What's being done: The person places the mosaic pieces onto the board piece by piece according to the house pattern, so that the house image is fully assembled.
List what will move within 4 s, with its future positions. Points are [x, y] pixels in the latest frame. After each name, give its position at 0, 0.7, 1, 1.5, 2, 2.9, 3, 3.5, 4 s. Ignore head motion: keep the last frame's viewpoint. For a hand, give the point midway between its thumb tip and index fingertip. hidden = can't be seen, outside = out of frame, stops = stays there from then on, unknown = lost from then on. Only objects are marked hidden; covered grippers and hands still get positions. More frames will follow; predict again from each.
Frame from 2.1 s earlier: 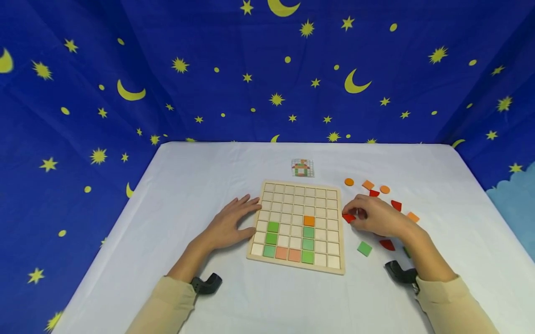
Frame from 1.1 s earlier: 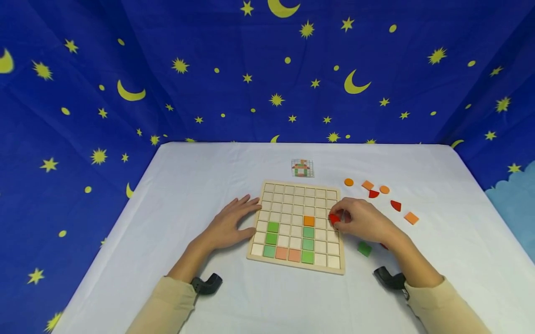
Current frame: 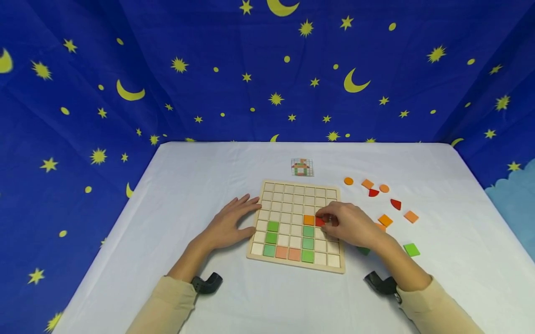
orange square tile: [385, 221] [385, 221] [385, 221] [385, 221] [385, 221] [386, 223] [386, 222] [379, 220] [357, 217]
right hand: [318, 223] [337, 220] [348, 219] [369, 218] [382, 219] [383, 224] [383, 224] [375, 221] [355, 219]

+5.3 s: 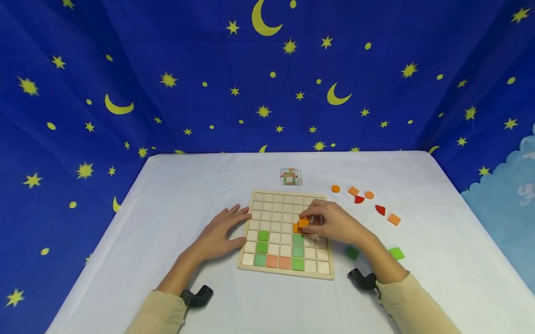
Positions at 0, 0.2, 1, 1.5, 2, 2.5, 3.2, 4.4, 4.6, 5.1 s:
orange square tile: [303, 223] [297, 222] [291, 222] [287, 223] [287, 227] stops
right hand: [299, 225] [293, 224] [287, 226] [283, 226] [283, 229] [282, 230] [294, 227] [342, 227] [346, 227] [354, 234]

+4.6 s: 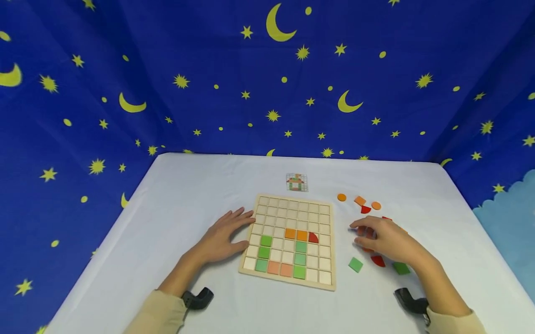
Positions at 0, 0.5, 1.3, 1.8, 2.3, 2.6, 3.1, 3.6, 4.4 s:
light orange square tile: [368, 250] [368, 250] [365, 241] [364, 239] [354, 238] [347, 237] [333, 237] [324, 237] [310, 235]
right hand: [351, 237] [359, 244] [364, 243] [363, 241] [353, 241] [346, 239] [332, 238] [323, 238] [306, 236]

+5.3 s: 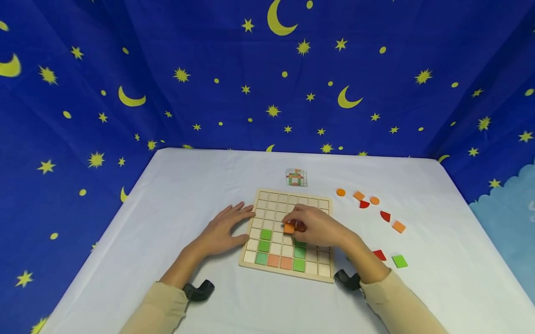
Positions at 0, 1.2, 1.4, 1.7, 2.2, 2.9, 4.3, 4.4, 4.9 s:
right hand: [286, 230] [276, 226] [276, 227] [275, 226] [284, 219] [317, 209] [355, 196] stops

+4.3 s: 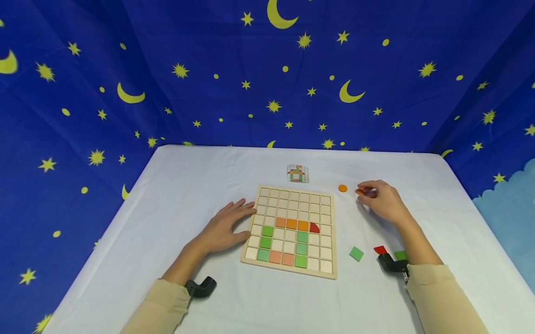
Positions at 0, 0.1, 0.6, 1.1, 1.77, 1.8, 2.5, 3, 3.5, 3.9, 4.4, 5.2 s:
light orange square tile: [360, 191] [360, 191] [360, 192] [358, 193] [356, 191] [355, 191] [337, 196] [324, 204] [316, 208] [309, 210] [298, 212] [284, 211]
right hand: [357, 193] [359, 191] [358, 191] [356, 193] [353, 191] [352, 192] [333, 197] [320, 205] [313, 209] [304, 212] [294, 213] [279, 213]

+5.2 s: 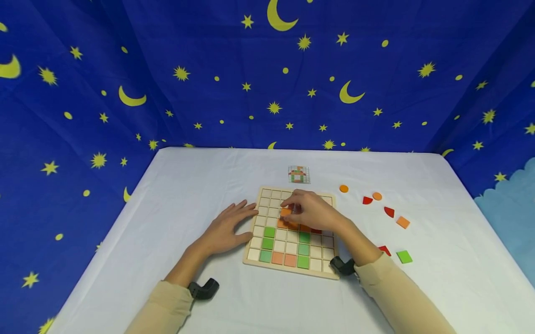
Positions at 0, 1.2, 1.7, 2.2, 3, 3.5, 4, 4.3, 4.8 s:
light orange square tile: [286, 212] [273, 221] stops
right hand: [281, 213] [271, 222] [271, 221] [271, 220] [292, 213] [316, 205] [337, 205] [349, 203] [365, 200]

